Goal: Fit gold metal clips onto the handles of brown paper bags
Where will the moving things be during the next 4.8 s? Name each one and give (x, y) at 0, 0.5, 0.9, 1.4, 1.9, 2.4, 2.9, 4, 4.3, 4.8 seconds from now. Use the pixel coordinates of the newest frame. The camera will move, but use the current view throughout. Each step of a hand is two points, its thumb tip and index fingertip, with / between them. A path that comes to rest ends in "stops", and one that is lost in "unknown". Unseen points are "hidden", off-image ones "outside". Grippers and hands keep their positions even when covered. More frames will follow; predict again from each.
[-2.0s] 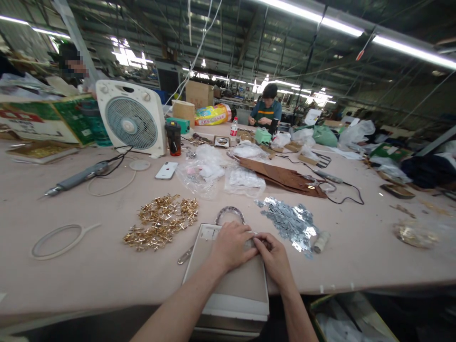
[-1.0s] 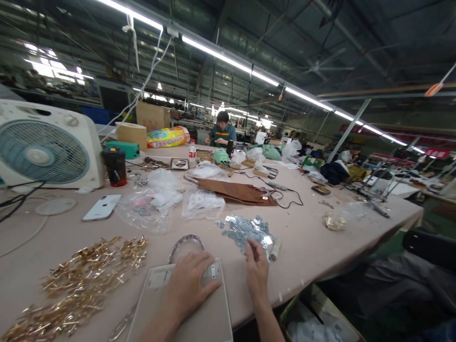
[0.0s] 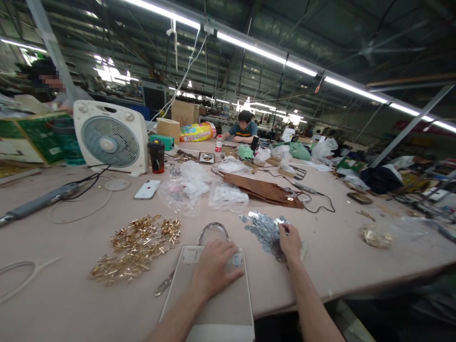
beige bag panel with braided handle: (209, 290) (214, 296) (212, 301) (209, 297) (209, 300) (209, 302) stops
small silver backing plate: (284, 227) (253, 258) hidden hidden hidden hidden hidden hidden (193, 260) (187, 265)
left hand: (241, 274)/(241, 251) (245, 280)/(237, 251) (235, 275)/(234, 255) (190, 272)/(191, 257) (193, 277)/(189, 263) (193, 279)/(191, 262) (193, 279)/(189, 267) (196, 283)/(192, 258) (196, 283)/(194, 255) (196, 278)/(193, 258)
right hand: (280, 225)/(280, 226) (253, 257)/(253, 250) (239, 261)/(238, 254) (239, 261)/(238, 255) (241, 262)/(242, 255) (240, 263)/(241, 257) (240, 263)/(241, 257) (237, 260)/(241, 253) (193, 260)/(193, 259) (189, 258)/(188, 260)

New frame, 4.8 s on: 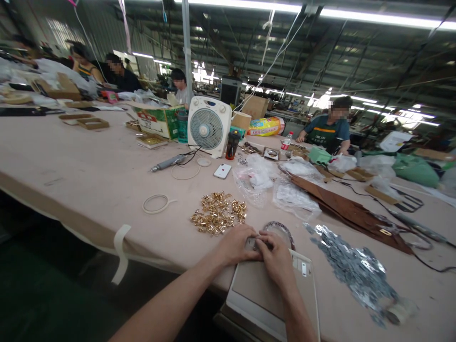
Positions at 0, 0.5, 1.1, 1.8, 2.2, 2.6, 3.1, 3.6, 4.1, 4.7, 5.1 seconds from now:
beige bag panel with braided handle: (271, 285) (272, 285) (273, 274) (273, 274) (273, 276) (276, 284) stops
small silver backing plate: hidden hidden (352, 285) (379, 311) (384, 315) (348, 294) (279, 256) (277, 255) stops
left hand: (263, 259)/(260, 241) (259, 255)/(260, 240) (259, 249)/(257, 232) (262, 250)/(258, 233) (263, 249)/(259, 234) (263, 255)/(261, 238) (263, 255)/(260, 238) (264, 256)/(260, 238) (263, 256)/(260, 238) (275, 271)/(279, 250) (283, 271)/(280, 247)
right hand: (259, 240)/(256, 241) (258, 240)/(255, 237) (380, 295)/(356, 280) (391, 321)/(388, 313) (388, 321)/(384, 316) (359, 302)/(354, 300) (287, 253)/(285, 259) (284, 252)/(285, 257) (285, 254)/(285, 257) (284, 257)/(285, 260) (283, 258)/(284, 261)

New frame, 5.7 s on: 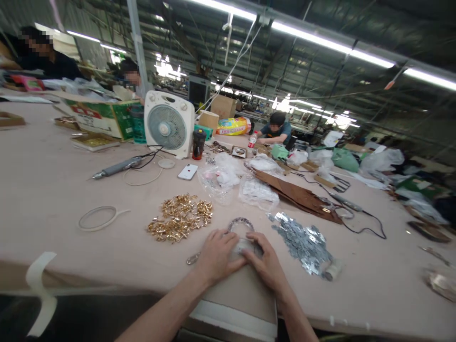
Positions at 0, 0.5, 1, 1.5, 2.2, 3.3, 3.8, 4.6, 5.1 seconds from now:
grey cylindrical pressing tool: (333, 271) (333, 271) (332, 266) (310, 252) (276, 246) (266, 244) (281, 248) (271, 252) (272, 251)
left hand: (243, 261)/(240, 240) (240, 256)/(238, 237) (250, 265)/(263, 252) (267, 269)/(265, 253) (265, 262)/(264, 261) (261, 260)/(263, 256) (268, 272)/(264, 245) stops
right hand: (247, 249)/(247, 240) (342, 256)/(354, 261) (333, 266)/(340, 263) (323, 237)/(309, 233) (291, 228)/(285, 234) (264, 232)/(263, 247) (296, 233)/(289, 240) (279, 237)/(271, 249) (280, 233)/(277, 248)

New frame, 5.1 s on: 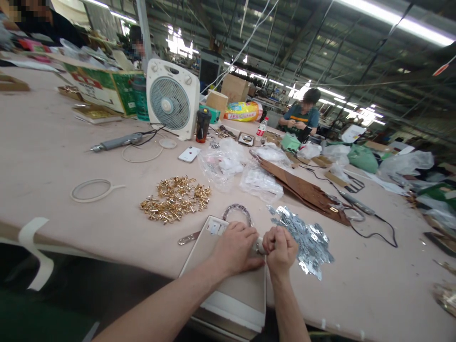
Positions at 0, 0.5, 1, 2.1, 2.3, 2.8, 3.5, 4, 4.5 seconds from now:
grey cylindrical pressing tool: (270, 246) (274, 249) (276, 249) (247, 228) (247, 228) (244, 230) (254, 241) (242, 240) (239, 234)
left hand: (264, 263)/(261, 240) (264, 264)/(261, 239) (236, 248)/(237, 237) (237, 242)/(236, 241) (237, 241)/(236, 241) (237, 239)/(231, 240) (241, 255)/(242, 228) (239, 253)/(242, 234) (240, 255)/(240, 233)
right hand: (282, 229)/(276, 244) (295, 231)/(286, 243) (297, 234)/(291, 242) (261, 203)/(256, 213) (259, 201)/(255, 212) (251, 212)/(249, 226) (273, 231)/(262, 241) (246, 229)/(240, 244) (255, 217)/(250, 233)

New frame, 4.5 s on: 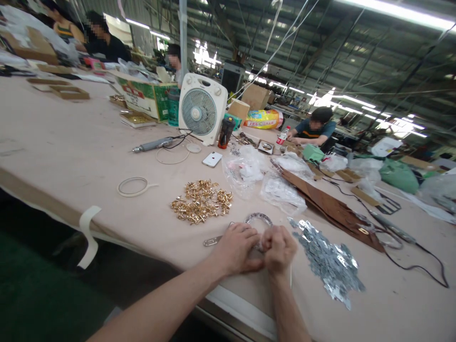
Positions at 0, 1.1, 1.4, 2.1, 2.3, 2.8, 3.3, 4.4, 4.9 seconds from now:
grey cylindrical pressing tool: (268, 244) (266, 236) (260, 242) (263, 251) (259, 253) (261, 242) (273, 245) (283, 246) (280, 245)
left hand: (264, 266)/(264, 243) (266, 265)/(264, 241) (262, 261)/(261, 244) (263, 260)/(262, 246) (260, 257)/(263, 245) (263, 258)/(264, 241) (266, 265)/(260, 245) (251, 243)/(253, 219) (236, 238)/(242, 222)
right hand: (285, 229)/(278, 245) (278, 214)/(273, 227) (254, 230)/(253, 243) (272, 248)/(265, 259) (255, 250)/(254, 261) (257, 228)/(256, 243) (288, 234)/(276, 247) (306, 231)/(296, 241) (302, 230)/(292, 239)

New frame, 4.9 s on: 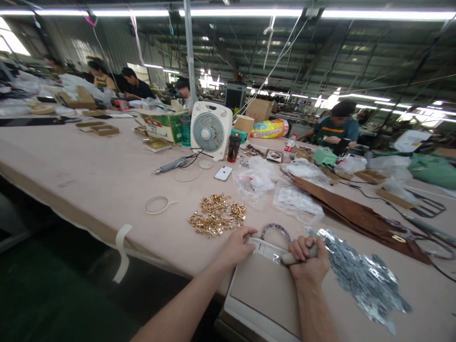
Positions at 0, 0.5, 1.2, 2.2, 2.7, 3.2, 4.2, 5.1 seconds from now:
beige bag panel with braided handle: (266, 280) (265, 282) (269, 284) (270, 287) (271, 289) (269, 288) (268, 288) (271, 291)
grey cylindrical pressing tool: (299, 255) (292, 255) (261, 235) (256, 252) (261, 253) (255, 247) (264, 242) hidden
left hand: (254, 249)/(258, 232) (255, 251)/(260, 238) (253, 252)/(260, 239) (261, 265)/(263, 251) (267, 275)/(261, 250) (260, 258)/(260, 247) (268, 274)/(257, 247) (261, 265)/(260, 244)
right hand: (319, 238)/(310, 248) (308, 234)/(301, 245) (268, 206)/(264, 216) (250, 245)/(249, 254) (274, 241)/(265, 253) (247, 235)/(247, 248) (276, 225)/(270, 238) unknown

